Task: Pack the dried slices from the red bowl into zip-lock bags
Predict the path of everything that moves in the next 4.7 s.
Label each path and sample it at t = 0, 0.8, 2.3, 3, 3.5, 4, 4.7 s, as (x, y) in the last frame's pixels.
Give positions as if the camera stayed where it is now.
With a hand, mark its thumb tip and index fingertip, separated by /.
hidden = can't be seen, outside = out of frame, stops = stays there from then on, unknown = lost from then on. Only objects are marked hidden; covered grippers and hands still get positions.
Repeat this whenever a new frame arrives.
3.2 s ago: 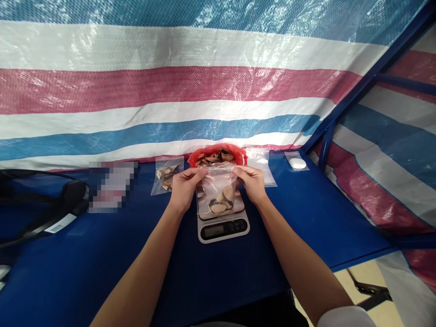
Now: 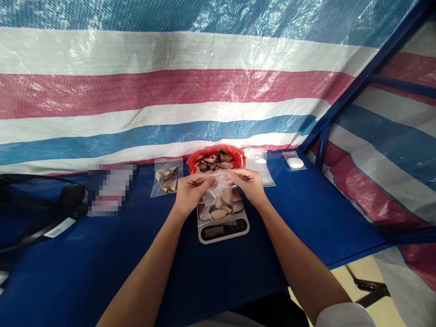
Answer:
clear zip-lock bag of dried slices: (221, 197) (220, 199) (223, 197) (222, 195) (220, 197) (220, 197) (205, 190)
left hand: (215, 178)/(215, 181) (217, 179)/(216, 179) (216, 176)/(215, 182) (215, 175)/(214, 180) (216, 175)/(215, 181) (216, 176)/(214, 181) (186, 167)/(192, 173)
right hand: (228, 175)/(225, 175) (226, 177)/(224, 177) (224, 177)/(223, 176) (231, 172)/(230, 172) (228, 175)/(226, 173) (228, 174)/(228, 173) (211, 177)/(208, 165)

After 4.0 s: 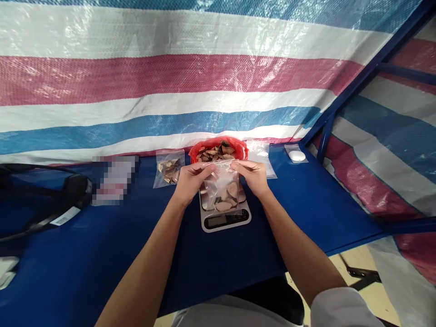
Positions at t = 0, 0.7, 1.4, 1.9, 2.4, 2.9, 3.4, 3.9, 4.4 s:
clear zip-lock bag of dried slices: (222, 188) (207, 181) (149, 170) (144, 166) (145, 166) (144, 166) (146, 170) stops
left hand: (218, 167)/(217, 173) (189, 158)/(194, 165) (125, 167)/(119, 156) (154, 176)/(157, 168) (153, 176)/(157, 169) (155, 174)/(161, 168) (180, 179)/(184, 174) (187, 180)/(190, 171) (189, 181)/(190, 173)
right hand: (231, 166)/(230, 165) (214, 168)/(210, 157) (154, 155)/(150, 155) (162, 163)/(157, 157) (166, 181)/(162, 174) (168, 178)/(164, 176) (214, 177)/(207, 174) (248, 178)/(243, 171) (247, 179)/(242, 172)

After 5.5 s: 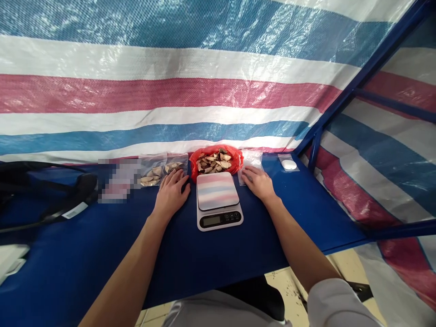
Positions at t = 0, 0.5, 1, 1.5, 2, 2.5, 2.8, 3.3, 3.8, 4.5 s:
clear zip-lock bag: (252, 163) (251, 166) (250, 168) (215, 179) (212, 180) (202, 177) (199, 182) (193, 183) (191, 182) (195, 176)
left hand: (188, 183)/(189, 177) (188, 182)/(189, 176) (186, 175)/(191, 171) (201, 163)/(207, 161) (198, 167)/(198, 164) (199, 159)/(198, 158) (198, 160)/(197, 158) (194, 159)/(192, 160) (196, 157)/(193, 171) (194, 163)/(189, 174)
right hand: (243, 175)/(241, 172) (246, 173)/(242, 172) (256, 163)/(251, 164) (215, 165)/(214, 169) (222, 164)/(216, 166) (206, 155)/(202, 150) (204, 158)/(202, 158) (205, 161)/(201, 162) unknown

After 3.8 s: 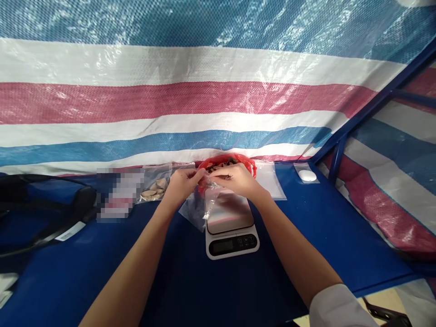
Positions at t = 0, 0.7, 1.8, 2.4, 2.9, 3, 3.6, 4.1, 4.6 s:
clear zip-lock bag: (200, 200) (206, 192) (214, 183) (215, 184) (213, 182) (207, 182) (195, 180) (197, 181) (199, 182)
left hand: (206, 170)/(203, 185) (204, 177)/(198, 189) (221, 184)/(215, 163) (224, 189)/(218, 163) (223, 183)/(219, 168) (219, 180)/(214, 167) (208, 174)/(203, 163) (210, 176)/(206, 166) (212, 177)/(209, 167)

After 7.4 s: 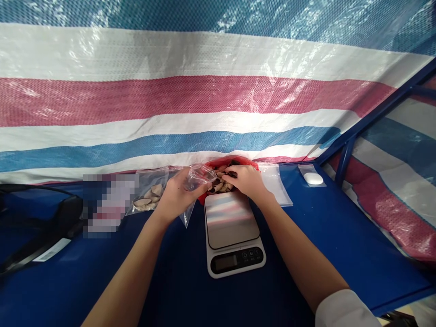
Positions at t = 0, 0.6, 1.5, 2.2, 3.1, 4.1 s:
clear zip-lock bag: (194, 189) (196, 189) (197, 189) (198, 190) (203, 192) (204, 193)
second pinch of dried slices: hidden hidden (232, 172) (231, 172) (222, 175) hidden
left hand: (211, 183)/(206, 169) (213, 184)/(208, 170) (212, 185)/(208, 172) (213, 186)/(209, 172) (218, 191)/(216, 173) (220, 191)/(218, 172)
right hand: (222, 174)/(222, 172) (223, 173)/(225, 172) (232, 171)/(229, 170) (231, 171)/(227, 170) (227, 170)/(222, 172) unknown

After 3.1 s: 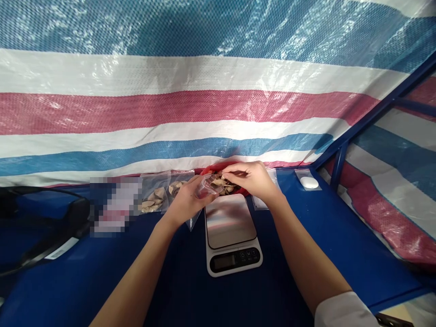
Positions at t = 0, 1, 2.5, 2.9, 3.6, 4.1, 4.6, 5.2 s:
clear zip-lock bag: (204, 194) (205, 195) (203, 194) (203, 195) (208, 200) (206, 198) (218, 200) (236, 207)
pale dried slice: hidden hidden (225, 181) (226, 177) (215, 193) hidden hidden hidden
left hand: (218, 194)/(216, 177) (219, 194)/(218, 176) (219, 192)/(215, 178) (217, 193)/(215, 177) (222, 201)/(226, 179) (223, 196)/(220, 176) (231, 206)/(231, 177) (231, 217)/(232, 198)

